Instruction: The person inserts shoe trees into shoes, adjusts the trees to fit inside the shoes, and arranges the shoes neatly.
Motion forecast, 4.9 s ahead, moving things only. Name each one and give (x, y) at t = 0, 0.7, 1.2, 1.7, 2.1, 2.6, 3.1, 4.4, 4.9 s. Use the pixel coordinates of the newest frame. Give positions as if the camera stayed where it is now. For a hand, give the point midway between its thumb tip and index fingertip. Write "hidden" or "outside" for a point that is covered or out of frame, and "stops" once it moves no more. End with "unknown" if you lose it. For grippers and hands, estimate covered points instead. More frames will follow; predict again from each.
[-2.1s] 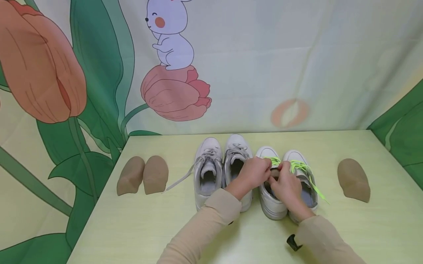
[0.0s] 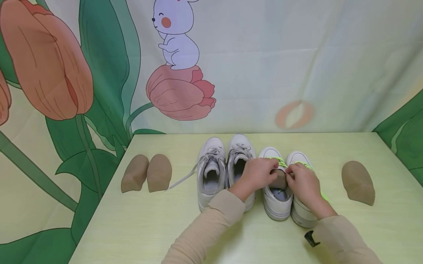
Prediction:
left hand: (263, 166) (264, 166) (262, 157) (262, 157) (262, 158) (262, 158) (262, 158) (285, 168) (293, 173)
right hand: (274, 170) (274, 168) (290, 160) (307, 155) (318, 154) (330, 156) (332, 159) (332, 165) (332, 170)

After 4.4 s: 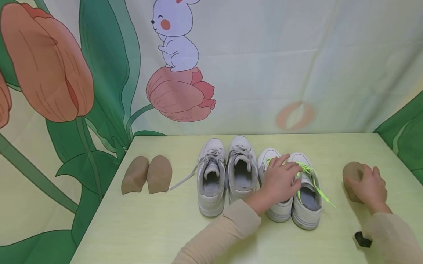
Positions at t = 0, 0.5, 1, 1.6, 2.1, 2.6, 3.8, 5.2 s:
left hand: (285, 169) (294, 174) (288, 170) (279, 165) (282, 163) (293, 169) (299, 171) (293, 169)
right hand: (333, 166) (333, 170) (332, 172) (332, 172) (332, 172) (332, 172) (334, 172) (331, 175)

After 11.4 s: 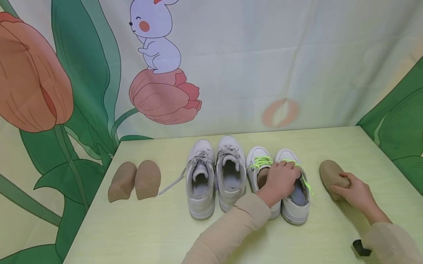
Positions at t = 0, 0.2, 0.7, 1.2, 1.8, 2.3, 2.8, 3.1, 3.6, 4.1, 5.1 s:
brown shoe tree: (334, 179) (334, 179) (335, 178) (335, 179) (335, 179) (335, 179) (335, 179) (334, 179) (335, 176) (333, 178) (324, 194)

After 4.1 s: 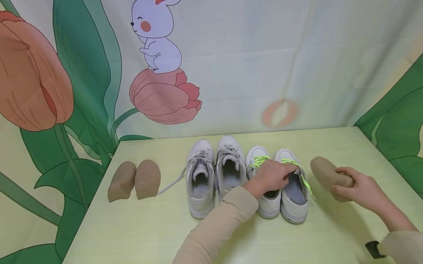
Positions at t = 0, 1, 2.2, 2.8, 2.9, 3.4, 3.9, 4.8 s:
brown shoe tree: (331, 177) (323, 193) (308, 193) (309, 193) (309, 193) (307, 192) (302, 192) (300, 190)
right hand: (315, 172) (308, 185) (293, 183) (294, 185) (293, 185) (291, 184) (286, 184) (283, 181)

